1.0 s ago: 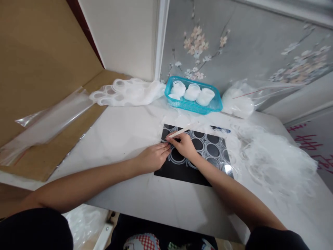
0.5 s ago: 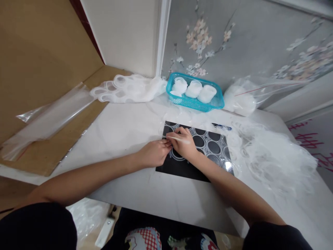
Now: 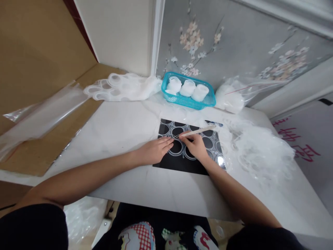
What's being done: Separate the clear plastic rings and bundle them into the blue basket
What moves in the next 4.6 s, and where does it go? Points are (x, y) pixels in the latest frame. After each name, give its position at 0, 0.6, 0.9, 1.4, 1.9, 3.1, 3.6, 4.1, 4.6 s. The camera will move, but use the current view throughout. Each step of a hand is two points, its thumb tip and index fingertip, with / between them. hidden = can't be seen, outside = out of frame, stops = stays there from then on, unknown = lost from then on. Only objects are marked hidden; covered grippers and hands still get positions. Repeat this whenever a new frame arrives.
white craft knife: (198, 131) (238, 114) (214, 139) (198, 145) (220, 143) (254, 148) (231, 156) (259, 172) (251, 176)
left hand: (165, 150)/(173, 145) (162, 150)/(171, 147) (179, 157)/(182, 149) (185, 166)/(187, 149) (200, 165)/(201, 152) (212, 162)/(211, 151) (213, 170)/(215, 155) (212, 180)/(215, 165) (212, 184)/(218, 169)
right hand: (179, 136)/(178, 139) (211, 114)/(203, 115) (197, 139)/(194, 142) (202, 132)/(198, 132) (212, 143)/(208, 146) (236, 141)/(231, 142) (229, 145)/(224, 145) (230, 163)/(225, 165) (225, 166)/(221, 165)

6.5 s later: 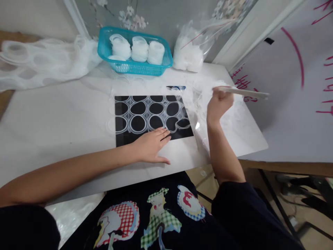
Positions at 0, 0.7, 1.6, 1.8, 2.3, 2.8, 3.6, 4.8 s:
white craft knife: (242, 92) (177, 125) (161, 122) (161, 121) (162, 132) (188, 92) (193, 114) (175, 141)
bunch of separated clear plastic rings: (168, 125) (156, 125) (139, 123) (139, 125) (140, 126) (155, 124) (182, 122) (164, 124)
left hand: (169, 165)/(170, 138) (158, 157)/(157, 140) (153, 162)/(152, 144) (147, 161)/(143, 144) (147, 156)/(144, 142) (144, 152)/(143, 143) (157, 128)/(155, 130) (157, 141)/(156, 133)
right hand: (193, 100)/(185, 106) (157, 132)/(155, 132) (145, 129)/(142, 132) (143, 132)/(142, 134) (144, 137)/(140, 140) (165, 91)/(163, 96) (188, 115)/(185, 117) (161, 134)/(155, 133)

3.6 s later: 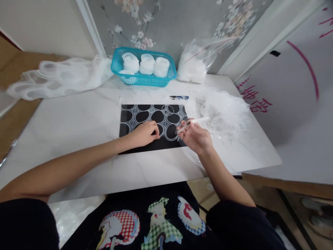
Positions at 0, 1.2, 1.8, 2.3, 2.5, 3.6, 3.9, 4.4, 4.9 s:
white craft knife: (194, 122) (176, 149) (173, 116) (172, 111) (173, 111) (175, 116) (174, 121) (175, 124) (174, 126)
bunch of separated clear plastic rings: (183, 130) (165, 130) hidden hidden hidden hidden hidden hidden hidden
left hand: (159, 135)/(157, 136) (159, 147)/(158, 139) (159, 128)/(158, 129) (160, 131)/(158, 132) (160, 133)/(158, 135) (158, 135)/(155, 137) (158, 137)/(152, 140) (158, 141)/(152, 142) (158, 141)/(153, 142)
right hand: (188, 123)/(185, 125) (162, 140)/(157, 139) (159, 126)/(162, 128) (160, 128)/(160, 130) (159, 129)/(161, 130) (159, 132)/(160, 134) (160, 133)/(160, 135) stops

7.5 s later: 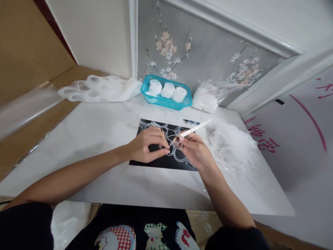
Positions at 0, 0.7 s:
white craft knife: (195, 128) (203, 132)
bunch of separated clear plastic rings: (178, 142) (189, 144)
left hand: (170, 150)/(167, 150) (149, 137)/(152, 140)
right hand: (178, 138)/(178, 139) (188, 135)/(187, 135)

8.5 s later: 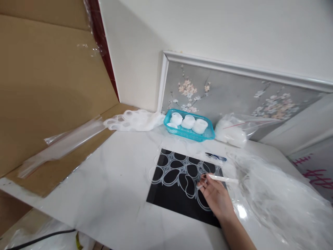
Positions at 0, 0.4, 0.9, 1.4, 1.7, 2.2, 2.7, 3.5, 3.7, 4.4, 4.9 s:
white craft knife: (223, 178) (228, 180) (174, 166) (175, 168) (177, 168) (177, 177) (228, 138) (252, 155) (248, 153) (233, 162) (256, 155)
bunch of separated clear plastic rings: (203, 182) (204, 184) hidden hidden hidden hidden hidden (224, 174) (219, 167) (207, 173) (203, 147)
right hand: (207, 176)/(208, 176) (205, 177)/(205, 179) (161, 177)/(162, 176) (160, 179)/(160, 180) (159, 179)/(160, 180) (162, 181)/(159, 182) (200, 131)/(194, 135) (230, 164)/(221, 162) (229, 163)/(220, 159) (219, 191)/(211, 182) (212, 162)/(215, 163)

